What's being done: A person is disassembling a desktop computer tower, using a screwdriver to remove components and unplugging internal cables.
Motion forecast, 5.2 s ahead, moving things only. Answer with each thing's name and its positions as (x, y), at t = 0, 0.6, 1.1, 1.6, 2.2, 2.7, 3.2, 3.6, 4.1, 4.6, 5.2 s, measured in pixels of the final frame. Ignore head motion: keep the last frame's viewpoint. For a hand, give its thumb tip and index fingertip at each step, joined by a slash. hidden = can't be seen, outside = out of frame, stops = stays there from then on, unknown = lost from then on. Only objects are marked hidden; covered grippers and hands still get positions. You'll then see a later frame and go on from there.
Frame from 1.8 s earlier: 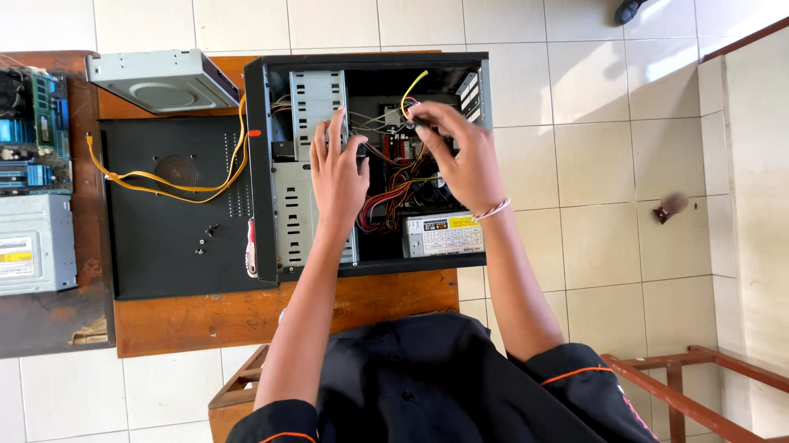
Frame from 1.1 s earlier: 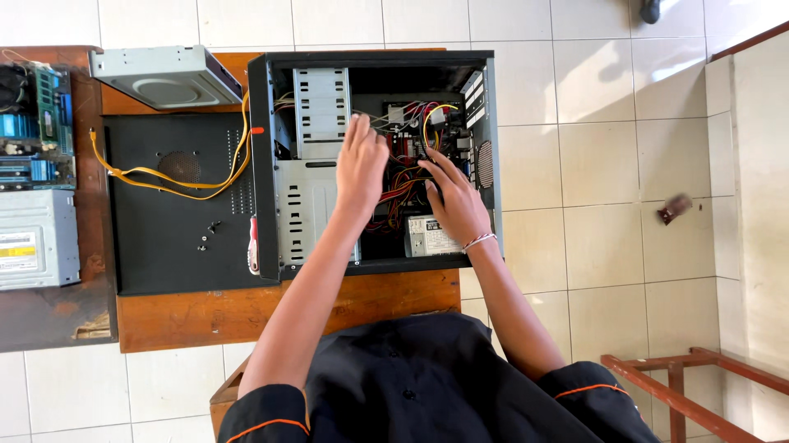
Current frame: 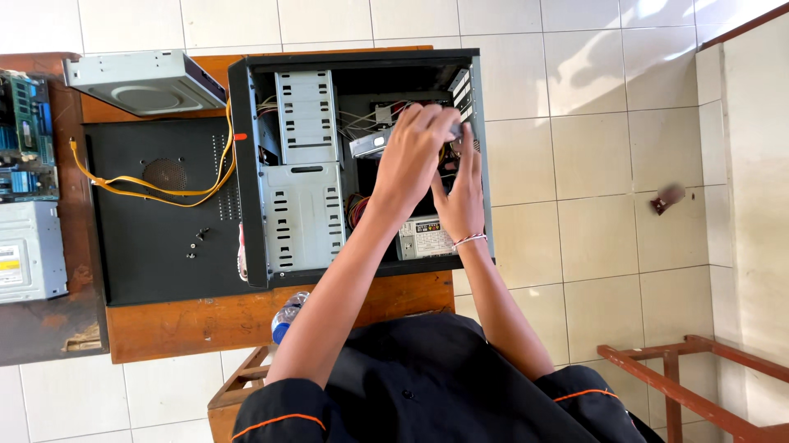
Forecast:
hard drive with blue and white label: (392, 139) (375, 199) (405, 274) (366, 257) (360, 232) (333, 250) (297, 270) (305, 271) (321, 265) (349, 217) (335, 192)
left hand: (447, 136)/(456, 123) (324, 167)/(291, 173) (399, 317)/(335, 240) (415, 295)/(340, 207) (324, 258)/(338, 176) (290, 235)/(291, 216) (277, 239)/(268, 234) (288, 236)/(283, 232) (305, 233)/(294, 222) (314, 236)/(328, 208) (262, 188)/(256, 162)
right hand: (434, 168)/(469, 123) (435, 267)/(416, 177) (403, 294)/(410, 258) (385, 280)/(396, 260) (398, 251)/(396, 226) (357, 286)/(375, 240) (317, 256)/(332, 223) (337, 251)/(342, 232) (358, 239)/(349, 223) (398, 198)/(387, 182) (361, 199)/(361, 166)

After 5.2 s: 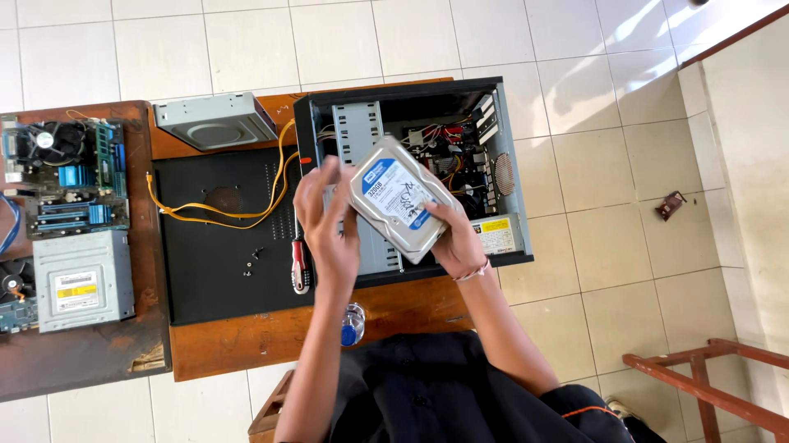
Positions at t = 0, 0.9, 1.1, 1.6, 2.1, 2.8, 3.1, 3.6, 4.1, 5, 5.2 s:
hard drive with blue and white label: (401, 199) (378, 192) (379, 194) (376, 195) (376, 195) (372, 200) (369, 207) (373, 210) (379, 207) (373, 200) (378, 200)
left hand: (348, 196)/(357, 171) (357, 202)/(358, 181) (356, 201)/(358, 182) (356, 202)/(357, 186) (356, 202)/(358, 185) (391, 199)/(347, 181) (378, 203)/(359, 173) (363, 210)/(358, 178) (369, 204)/(362, 175) (335, 200)/(362, 196) (338, 197)/(368, 202)
right hand: (425, 203)/(421, 177) (396, 217)/(407, 184) (398, 213)/(408, 181) (399, 211)/(406, 181) (399, 212)/(407, 181) (399, 240)/(401, 197) (381, 239)/(382, 198) (383, 243)/(379, 207) (386, 242)/(380, 208) (394, 226)/(403, 195) (402, 225)/(413, 196)

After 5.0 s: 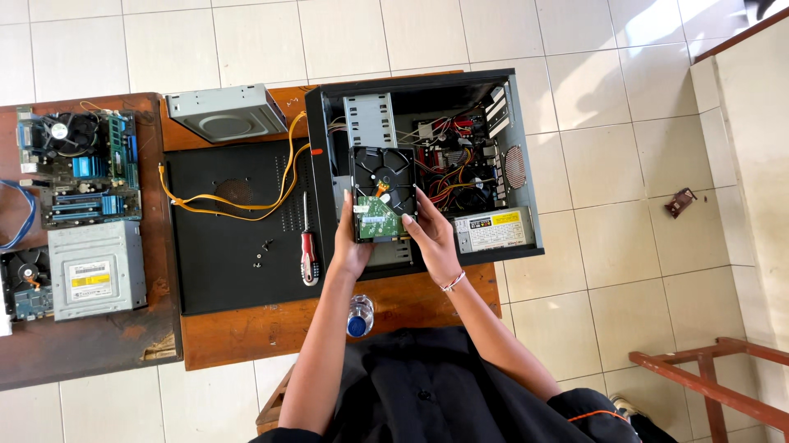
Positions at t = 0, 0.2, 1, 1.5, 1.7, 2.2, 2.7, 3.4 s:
hard drive with blue and white label: (383, 193) (389, 193) (390, 190) (399, 181) (398, 177) (376, 202) (384, 201) (386, 201)
left hand: (346, 193)/(373, 190) (349, 190)/(378, 195) (373, 207)/(369, 195) (392, 196)/(362, 182) (415, 184)/(389, 162) (372, 234)/(375, 212) (378, 232)/(375, 217) (380, 234)/(374, 221)

